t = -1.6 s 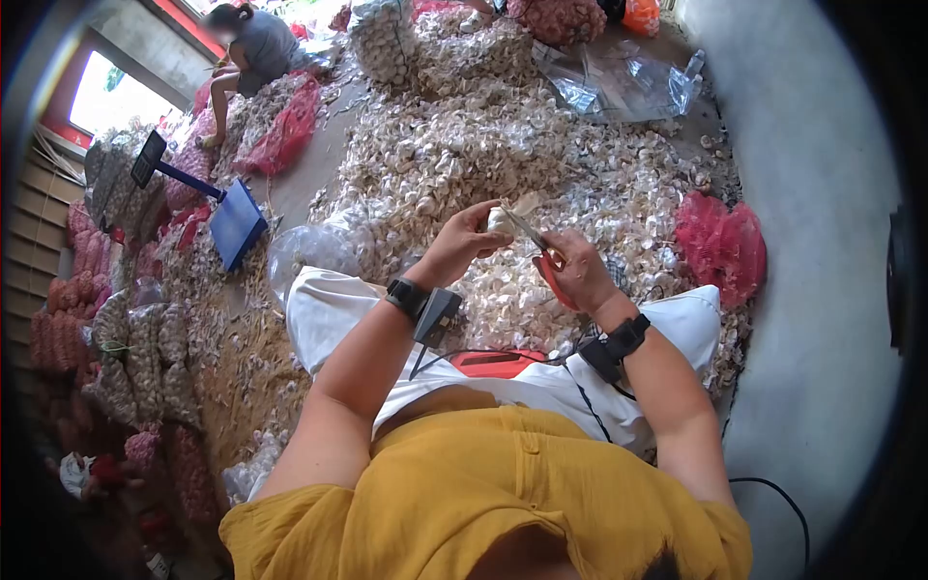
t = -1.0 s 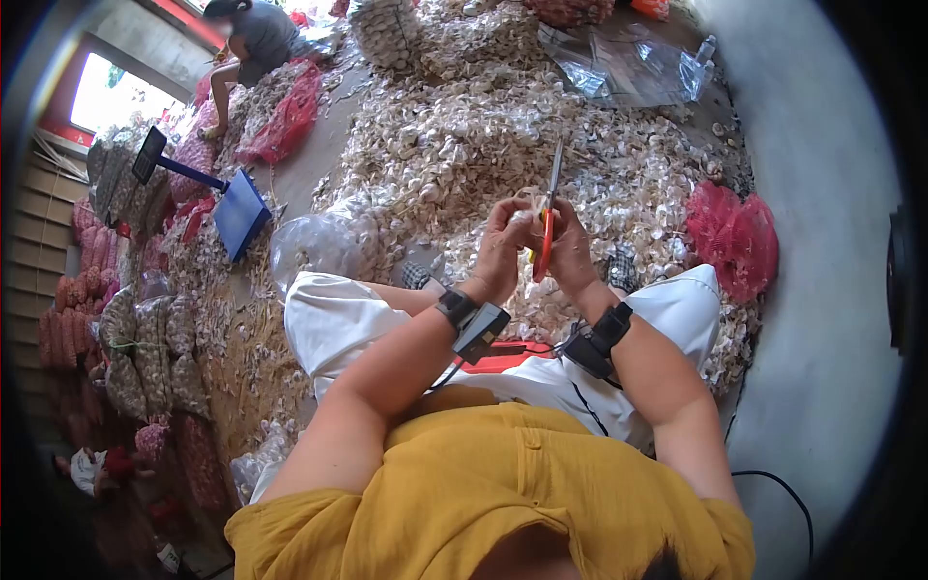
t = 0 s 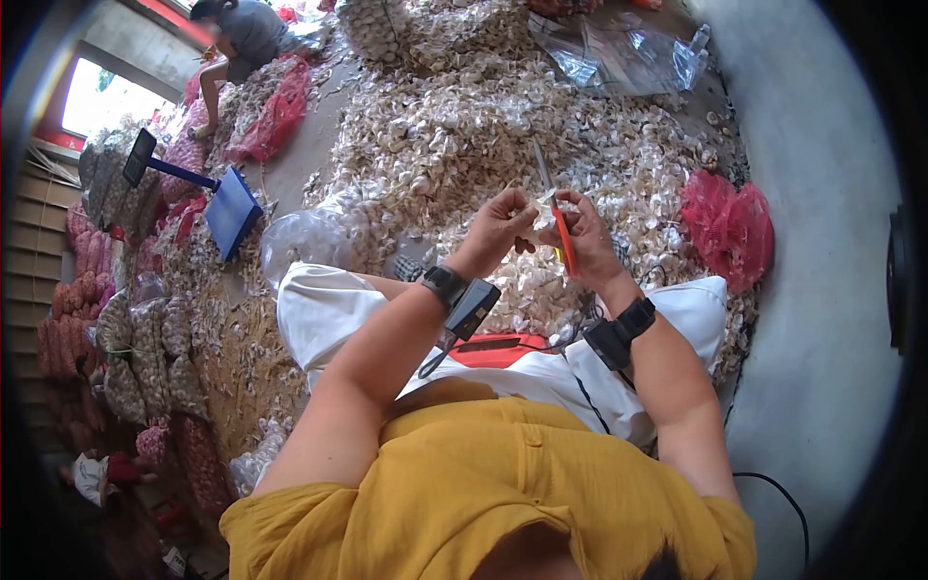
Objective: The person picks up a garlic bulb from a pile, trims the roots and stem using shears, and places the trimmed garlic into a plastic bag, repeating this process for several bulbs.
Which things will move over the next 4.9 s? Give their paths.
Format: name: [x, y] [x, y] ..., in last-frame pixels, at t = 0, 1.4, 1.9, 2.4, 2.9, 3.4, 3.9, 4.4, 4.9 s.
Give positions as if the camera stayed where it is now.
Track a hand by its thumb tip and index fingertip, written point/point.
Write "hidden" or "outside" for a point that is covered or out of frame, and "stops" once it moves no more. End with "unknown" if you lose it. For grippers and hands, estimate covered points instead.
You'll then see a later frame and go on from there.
white garlic bulb: [545, 216] [539, 231] [541, 233] [538, 236] stops
left hand: [535, 209]/[531, 214] [525, 235]/[525, 223] [527, 240]/[522, 236] [504, 220]/[500, 221] [526, 239]/[529, 227] [519, 226]/[523, 217] [533, 240]/[530, 237] [525, 225]/[522, 223] [530, 241]/[537, 222]
right hand: [548, 229]/[556, 194] [542, 243]/[548, 203] [540, 246]/[547, 208] [542, 249]/[543, 209] [545, 235]/[544, 210] [546, 240]/[541, 215] [542, 242]/[544, 216] [548, 241]/[546, 210] [543, 244]/[539, 214]

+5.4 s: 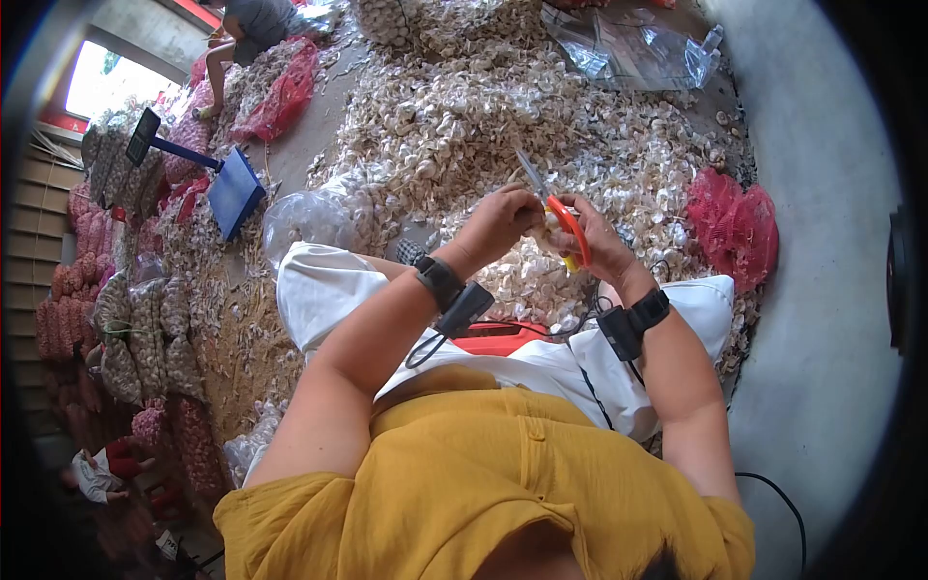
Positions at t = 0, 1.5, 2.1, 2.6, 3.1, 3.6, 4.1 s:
orange-handled scissors: [554, 206] [563, 211] [593, 192] [577, 199] [590, 189] [575, 197] [587, 194]
white garlic bulb: [545, 226] [540, 214] [553, 215] [550, 221] [544, 215] [552, 217] [559, 211]
left hand: [535, 213]/[536, 211] [543, 211]/[541, 205] [554, 225]/[558, 198] [553, 239]/[548, 209] [546, 229]/[543, 202] [544, 217]/[554, 205] [529, 225]/[531, 215]
right hand: [551, 235]/[553, 201] [553, 218]/[565, 185] [574, 205]/[584, 186] [561, 213]/[571, 187] [571, 207]/[588, 186] [561, 216]/[574, 187] [572, 203]/[581, 180]

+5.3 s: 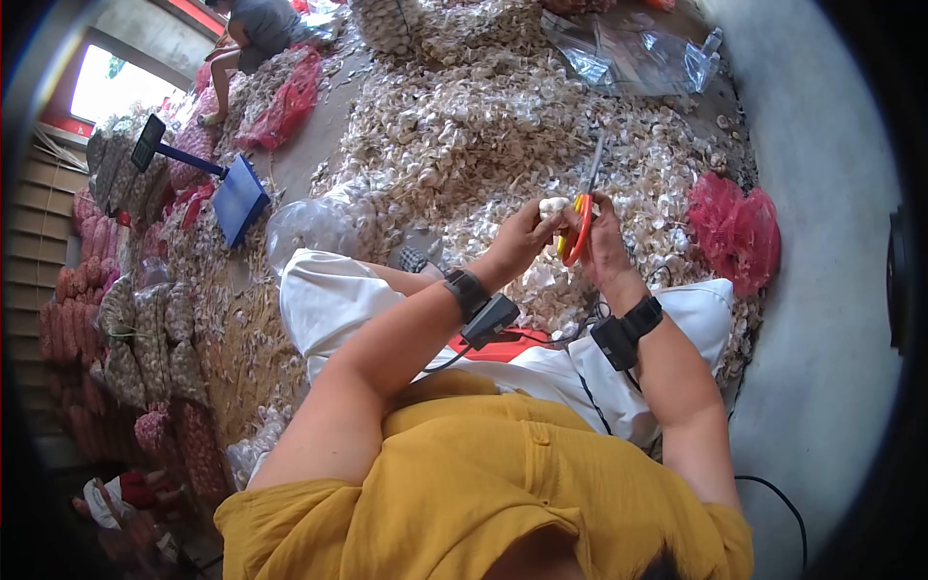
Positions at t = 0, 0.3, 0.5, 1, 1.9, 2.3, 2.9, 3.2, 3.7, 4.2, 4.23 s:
orange-handled scissors: [586, 202] [578, 202] [581, 197] [579, 202] [578, 199] [580, 201] [583, 197] [579, 197] [568, 211] [566, 228] [564, 231]
white garlic bulb: [554, 210] [552, 209] [561, 206] [553, 203] [559, 211] [557, 209] [560, 209] [558, 211] [551, 211] [511, 193] [511, 193]
left hand: [558, 216]/[557, 219] [543, 207]/[546, 218] [543, 205]/[550, 209] [562, 225]/[559, 219] [545, 219]/[547, 210] [566, 222]/[558, 212] [540, 215]/[542, 227] [538, 204]/[545, 218] [534, 197]/[562, 209] [525, 207]/[516, 176] [524, 207]/[515, 176]
right hand: [569, 209]/[583, 193] [569, 208]/[573, 196] [580, 199]/[573, 192] [567, 207]/[574, 197] [581, 201]/[570, 195] [575, 202]/[572, 196] [575, 210]/[574, 187] [563, 221]/[575, 183] [556, 224]/[572, 190] [542, 241]/[563, 198] [542, 242]/[562, 198]

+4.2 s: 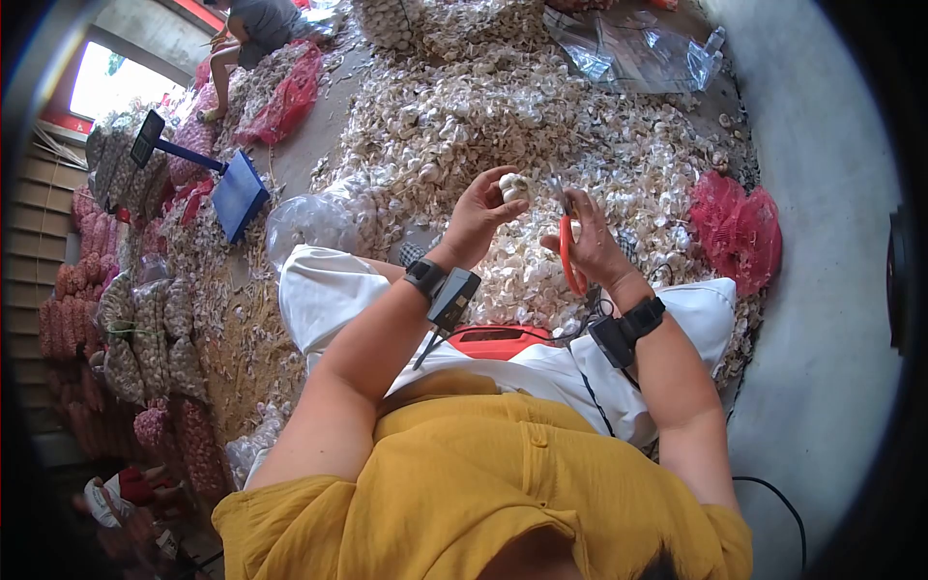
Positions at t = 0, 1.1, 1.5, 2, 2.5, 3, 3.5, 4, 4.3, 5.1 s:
orange-handled scissors: [567, 228] [567, 219] [552, 225] [543, 233] [557, 225] [569, 209] [584, 201] [556, 212] [543, 226] [551, 224]
white garlic bulb: [513, 188] [504, 188] [498, 185] [494, 192] [500, 191] [512, 208] [549, 210] [492, 206] [323, 186] hidden
left hand: [526, 203]/[517, 171] [492, 181]/[512, 176] [509, 196]/[495, 169] [513, 203]/[492, 180] [483, 182]/[505, 179] [492, 182]/[528, 212] [534, 199]/[544, 203] [509, 213]/[499, 196] [336, 183]/[323, 176] [405, 167]/[406, 166]
right hand: [544, 239]/[565, 194] [556, 224]/[563, 193] [551, 233]/[555, 204] [543, 241]/[543, 218] [546, 233]/[558, 205] [547, 220]/[558, 191] [564, 210]/[567, 194] [546, 231]/[545, 209] [533, 239]/[533, 224] [536, 233]/[541, 219]

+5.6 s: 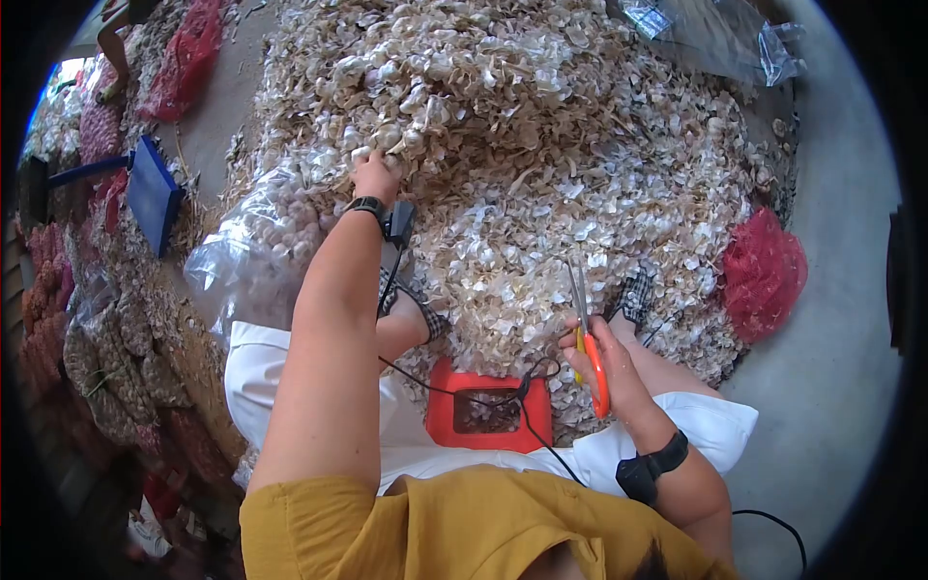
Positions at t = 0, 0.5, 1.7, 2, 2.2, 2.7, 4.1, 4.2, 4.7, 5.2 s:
orange-handled scissors: [586, 333] [567, 330] [588, 438] [602, 431] [606, 436] [604, 435] [649, 437] [642, 436] [640, 442] [664, 409]
white garlic bulb: [364, 157] [403, 191] [553, 426] [575, 425] [582, 431] [577, 435] [599, 437] [595, 443] [589, 441] [617, 423]
left hand: [390, 170]/[381, 152] [411, 185]/[403, 185] [569, 447]/[544, 394] [587, 441]/[578, 403] [593, 447]/[590, 407] [587, 452]/[584, 411] [586, 428]/[593, 392] [603, 452]/[609, 411] [585, 411]/[587, 413] [596, 451]/[604, 393]
right hand: [568, 354]/[570, 327] [544, 353]/[556, 311] [563, 459]/[588, 416] [579, 449]/[610, 405] [586, 450]/[618, 412] [583, 447]/[610, 413] [611, 462]/[645, 418] [600, 464]/[631, 417] [597, 472]/[634, 421] [626, 431]/[657, 388]

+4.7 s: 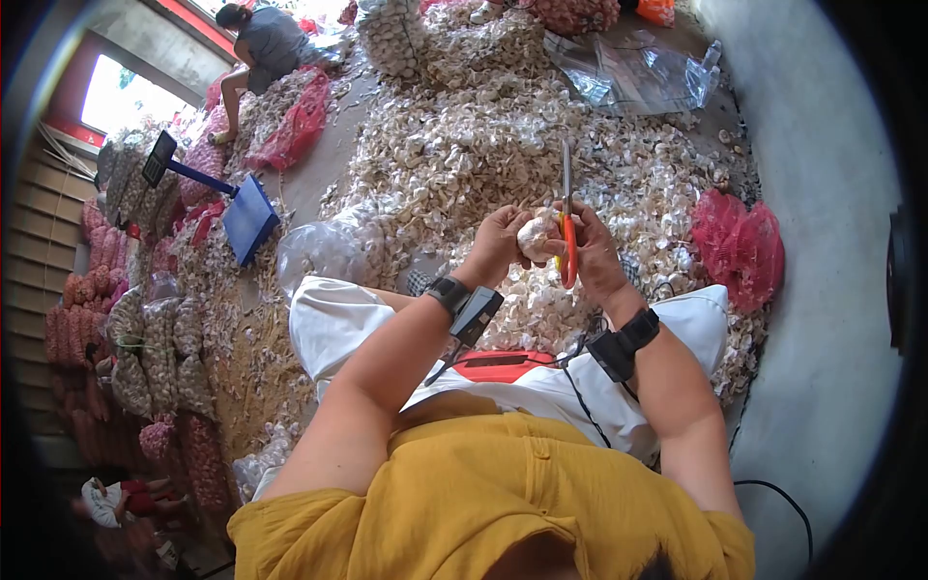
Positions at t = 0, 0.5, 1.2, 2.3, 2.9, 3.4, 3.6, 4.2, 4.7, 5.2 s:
orange-handled scissors: [567, 216] [585, 212] [586, 215] [578, 213] [550, 242] [546, 242] [546, 248] [545, 246] [571, 219] [569, 228]
white garlic bulb: [539, 238] [555, 224] [554, 216] [526, 212] [501, 206] [505, 210] [502, 218] [497, 211] [542, 234] [536, 237]
left hand: [526, 210]/[533, 222] [539, 230]/[536, 201] [553, 217]/[549, 204] [533, 225]/[528, 192] [495, 210]/[509, 182] [490, 202]/[507, 198] [478, 204]/[506, 210] [487, 208]/[494, 194] [544, 255]/[539, 213] [549, 251]/[542, 220]
right hand: [547, 246]/[557, 206] [563, 227]/[576, 203] [575, 219]/[574, 206] [561, 230]/[571, 202] [547, 250]/[552, 216] [544, 256]/[546, 225] [546, 258]/[543, 232] [548, 256]/[548, 232] [553, 234]/[561, 212] [554, 238]/[568, 206]

